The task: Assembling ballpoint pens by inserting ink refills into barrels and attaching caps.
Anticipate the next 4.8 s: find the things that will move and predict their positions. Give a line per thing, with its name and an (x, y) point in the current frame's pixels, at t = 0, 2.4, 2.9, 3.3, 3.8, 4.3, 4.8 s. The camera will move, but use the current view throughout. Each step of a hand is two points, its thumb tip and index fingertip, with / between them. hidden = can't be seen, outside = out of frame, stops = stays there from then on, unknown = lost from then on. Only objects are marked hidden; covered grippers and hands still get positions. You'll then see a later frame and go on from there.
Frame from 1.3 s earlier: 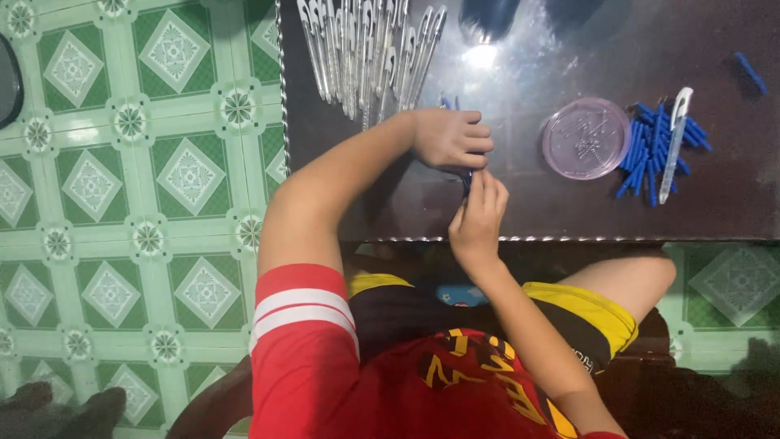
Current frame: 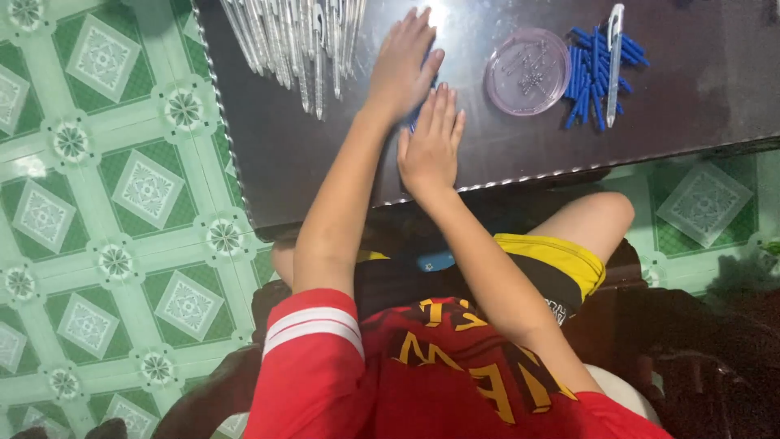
bunch of blue ink refills: (418, 116) (411, 98) stops
clear pen with white clip: (614, 65) (614, 65) (614, 65) (614, 65) (614, 65) (614, 65) (612, 35)
clear pen barrel with white clip: hidden hidden hidden hidden (556, 125) (543, 240) (516, 181)
short blue plastic tube: hidden hidden hidden hidden hidden (589, 219) (624, 37)
left hand: (442, 52)/(437, 29) (326, 124)/(307, 127) (336, 122)/(310, 127) (307, 122)/(289, 120) (512, 131)/(516, 105) (506, 252)/(542, 252) (511, 203)/(511, 168)

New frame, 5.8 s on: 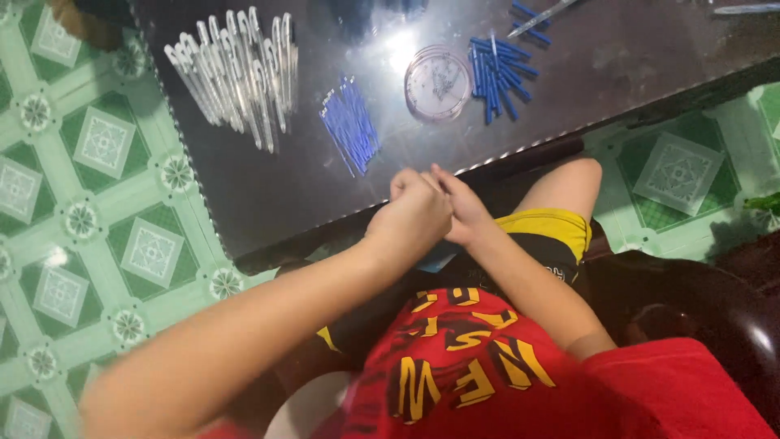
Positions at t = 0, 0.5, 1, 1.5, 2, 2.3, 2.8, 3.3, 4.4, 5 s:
clear pen barrel with white clip: (425, 188) (390, 195) (408, 177) (340, 212) (331, 186) (301, 190) (384, 118) (366, 111) (385, 193) (401, 168)
blue ink refill: hidden (424, 173) (401, 127) (376, 79) (379, 113) (370, 120) stops
left hand: (416, 195)/(424, 185) (375, 212)/(379, 196) (393, 205)/(394, 180) (335, 234)/(326, 214) (323, 211)/(320, 195) (300, 208)/(297, 193) (378, 130)/(364, 145) (360, 124)/(362, 136) (381, 202)/(377, 223) (384, 177)/(381, 178)
right hand: (432, 167)/(421, 183) (432, 145)/(444, 175) (442, 54)/(455, 70) (400, 55)/(408, 66) (392, 119)/(397, 126) (380, 111)/(393, 106) (413, 44)/(412, 39) (405, 52)/(409, 37) (417, 110)/(430, 105) (417, 177)/(412, 166)

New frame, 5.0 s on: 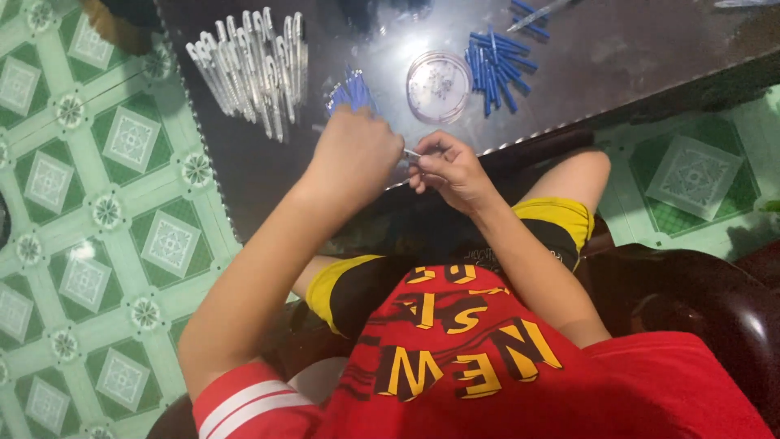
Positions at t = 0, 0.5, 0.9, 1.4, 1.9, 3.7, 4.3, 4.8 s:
clear pen with white clip: (541, 13) (541, 13) (541, 13) (539, 16) outside hidden hidden hidden
clear pen barrel with white clip: (407, 154) (341, 47) (320, 67) (323, 89) (323, 89) (323, 89) (323, 89) hidden
left hand: (387, 156)/(385, 156) (286, 201)/(283, 199) (242, 199)/(231, 201) (240, 205)/(233, 207) (243, 209)/(235, 209) (245, 212)/(237, 211) (241, 214)/(234, 212) (377, 206)/(305, 185)
right hand: (419, 158)/(416, 148) (374, 72)/(383, 69) (306, 14)/(309, 15) (551, 23)/outside outside unknown

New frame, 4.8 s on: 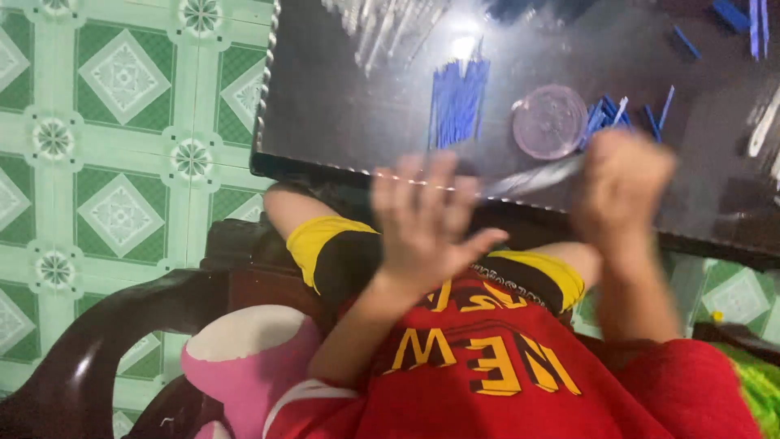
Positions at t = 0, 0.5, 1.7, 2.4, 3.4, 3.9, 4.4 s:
clear pen barrel with white clip: (534, 179) (532, 312) (509, 218) (455, 191) (465, 214) (463, 209) (466, 217)
blue ink refill: hidden hidden hidden (522, 183) (491, 113) stops
left hand: (507, 236)/(468, 182) (517, 298)/(479, 336) (501, 214)/(483, 220) (451, 200)/(455, 192) (454, 222)/(456, 216) (448, 218)/(455, 211) (454, 221)/(462, 219)
right hand: (606, 148)/(598, 175) (649, 338)/(637, 314) (521, 224)/(511, 210) (528, 216)/(532, 197) (492, 194)/(473, 192) (486, 216)/(480, 208) (477, 223)/(469, 210)

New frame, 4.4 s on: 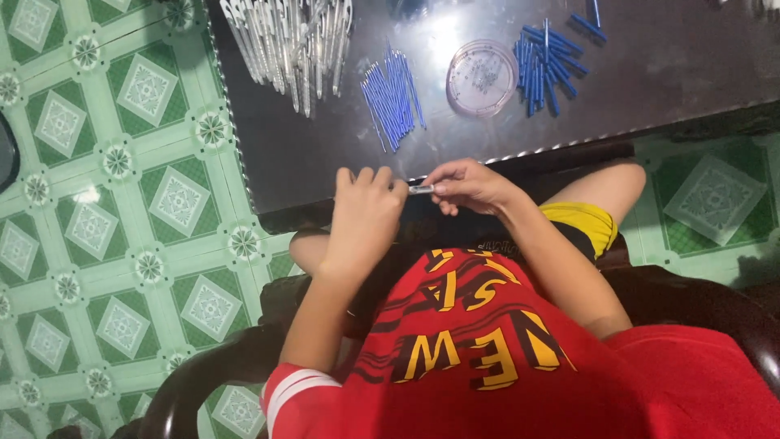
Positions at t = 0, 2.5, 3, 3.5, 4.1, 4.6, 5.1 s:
clear pen barrel with white clip: (414, 189) (352, 55) stops
clear pen barrel with white clip: hidden hidden hidden hidden (514, 199) (467, 275) (471, 198)
left hand: (391, 196)/(396, 191) (368, 110)/(355, 110) (402, 103)/(366, 87) (369, 88)/(340, 82) (501, 212)/(489, 179) (454, 284)/(485, 292) (473, 211)/(490, 201)
right hand: (432, 190)/(423, 182) outside unknown

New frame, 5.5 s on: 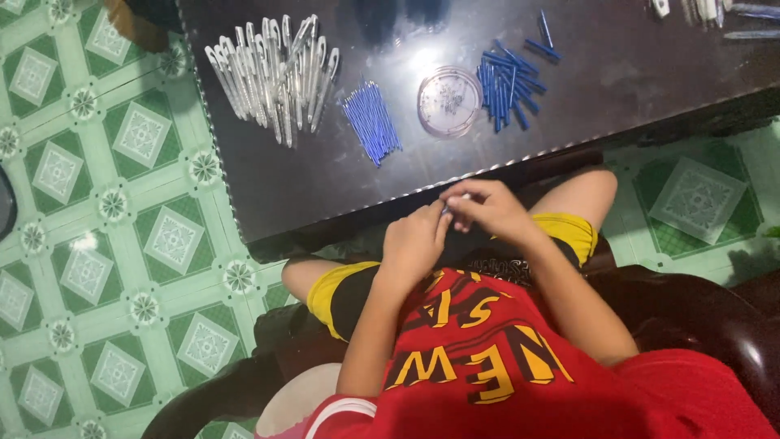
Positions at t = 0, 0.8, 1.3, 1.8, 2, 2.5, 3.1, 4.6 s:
clear pen barrel with white clip: (446, 207) (427, 229) (418, 223) (410, 218) (419, 199) (380, 79) (551, 101) (280, 208)
blue ink refill: hidden hidden (477, 155) (430, 205) (446, 201) (402, 75) (575, 101) (407, 74)
left hand: (447, 215)/(442, 206) (403, 251)/(414, 226) (428, 212)/(441, 213) (396, 179)/(407, 174) (391, 163)/(392, 157) (341, 158)/(338, 158) (456, 81)/(445, 83) (288, 205)/(282, 196)
right hand: (455, 194)/(447, 194) (443, 218)/(437, 215) (500, 128)/(485, 135) (408, 224)/(412, 200) (425, 213)/(421, 194) (382, 86)/(381, 82) (550, 93)/(553, 86) (402, 85)/(396, 77)

